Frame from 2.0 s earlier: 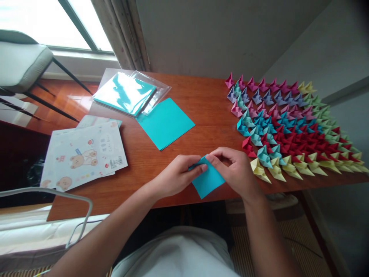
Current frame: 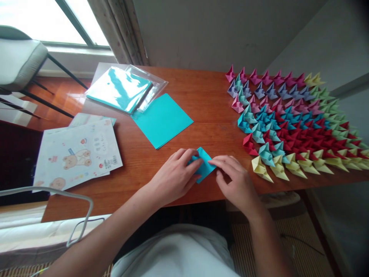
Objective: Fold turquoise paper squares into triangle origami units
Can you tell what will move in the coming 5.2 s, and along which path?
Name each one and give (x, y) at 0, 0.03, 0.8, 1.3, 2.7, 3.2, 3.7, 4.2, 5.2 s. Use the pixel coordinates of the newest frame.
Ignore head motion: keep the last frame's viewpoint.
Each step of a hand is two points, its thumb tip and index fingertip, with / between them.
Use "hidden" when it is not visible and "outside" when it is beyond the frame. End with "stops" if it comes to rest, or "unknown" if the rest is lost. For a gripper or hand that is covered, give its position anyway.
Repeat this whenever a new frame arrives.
folded turquoise origami paper: (203, 165) (203, 165) (202, 168) (202, 168) (197, 172) (199, 171) (201, 171) (197, 171) (199, 168)
left hand: (199, 174)/(204, 164) (199, 174)/(204, 164) (202, 169)/(200, 169) (199, 167)/(198, 169) (178, 174)/(181, 176) (192, 181)/(201, 176) (197, 176)/(199, 176) (181, 172)/(183, 176) (193, 167)/(195, 153)
right hand: (218, 169)/(206, 162) (218, 169)/(206, 163) (213, 167)/(205, 165) (215, 167)/(209, 167) (213, 172)/(208, 171) (213, 173)/(208, 171) (214, 171)/(211, 171) (212, 170)/(211, 172) (204, 160)/(207, 164)

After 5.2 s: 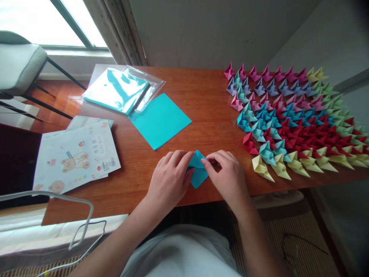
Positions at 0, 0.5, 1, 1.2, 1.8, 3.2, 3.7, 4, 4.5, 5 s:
left hand: (192, 167)/(194, 154) (192, 168)/(196, 156) (190, 170)/(197, 159) (191, 170)/(196, 159) (193, 170)/(198, 161) (203, 188)/(200, 163) (208, 205)/(203, 167) (189, 200)/(186, 169) (189, 170)/(188, 154) (198, 168)/(200, 156)
right hand: (203, 160)/(206, 165) (203, 157)/(207, 166) (202, 157)/(208, 166) (202, 157)/(208, 166) (202, 158)/(207, 163) (217, 181)/(212, 166) (211, 181)/(203, 167) (211, 181)/(203, 168) (211, 167)/(206, 162) (211, 168)/(208, 168)

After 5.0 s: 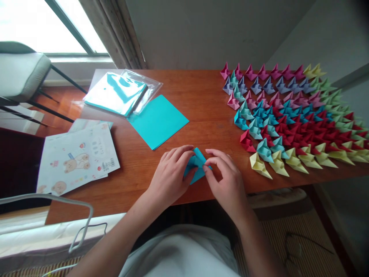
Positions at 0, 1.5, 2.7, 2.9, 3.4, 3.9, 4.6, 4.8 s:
left hand: (195, 167)/(197, 155) (183, 169)/(190, 167) (185, 164)/(191, 154) (185, 164)/(191, 153) (186, 164)/(192, 154) (187, 173)/(191, 170) (185, 175)/(188, 173) (179, 173)/(182, 172)
right hand: (208, 166)/(204, 167) (207, 170)/(198, 168) (201, 163)/(202, 166) (202, 162)/(202, 163) (202, 163)/(201, 163) (203, 173)/(193, 171) (210, 172)/(203, 170) (212, 170)/(207, 170)

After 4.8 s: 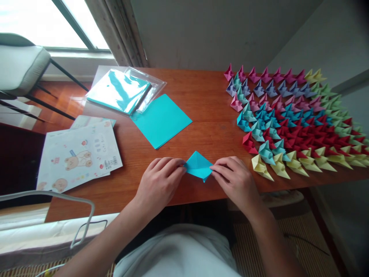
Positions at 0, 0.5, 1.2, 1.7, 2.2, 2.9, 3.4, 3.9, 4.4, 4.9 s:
folded turquoise origami paper: (198, 166) (199, 162) (201, 161) (202, 161) (199, 161) (196, 162) (197, 161) (200, 158) stops
left hand: (182, 173)/(185, 172) (188, 174)/(192, 167) (198, 168)/(198, 169) (198, 168)/(197, 170) (198, 168)/(196, 169) (183, 166)/(185, 168) (186, 172)/(194, 160) (201, 183)/(203, 162) (209, 194)/(203, 163) unknown
right hand: (214, 171)/(210, 170) (215, 167)/(212, 169) (214, 168)/(212, 169) (216, 166)/(213, 168) (208, 165)/(206, 168) (205, 160)/(207, 165) (204, 160)/(206, 162) (204, 159)/(206, 162) (206, 161)/(206, 161) (213, 180)/(202, 166)

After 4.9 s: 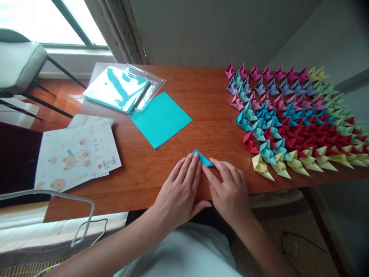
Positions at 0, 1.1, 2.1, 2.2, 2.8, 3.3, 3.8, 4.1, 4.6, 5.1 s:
folded turquoise origami paper: (201, 159) (196, 162) (198, 164) (199, 166) (197, 174) (198, 167) (201, 162) (201, 162) (199, 166) (198, 166)
right hand: (213, 179)/(201, 166) (216, 178)/(206, 167) (209, 166)/(209, 160) (209, 166)/(209, 156) (211, 167)/(206, 158) (205, 168)/(202, 171) (206, 168)/(203, 170) (204, 170)/(202, 174) (208, 172)/(197, 176) (206, 171)/(194, 175)

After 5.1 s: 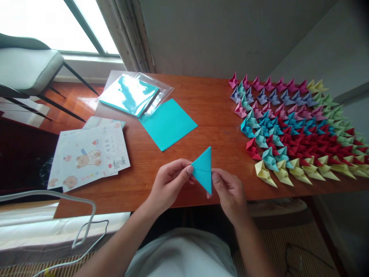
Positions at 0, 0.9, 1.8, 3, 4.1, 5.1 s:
folded turquoise origami paper: (204, 169) (211, 168) (203, 172) (189, 176) (214, 177) (214, 184)
left hand: (196, 168)/(197, 175) (194, 173)/(197, 159) (196, 180)/(204, 162) (196, 173)/(199, 164) (207, 186)/(218, 163) (220, 187)/(221, 182)
right hand: (212, 174)/(201, 178) (217, 174)/(212, 172) (211, 177)/(206, 167) (201, 187)/(196, 175) (213, 171)/(210, 166) (216, 180)/(210, 166)

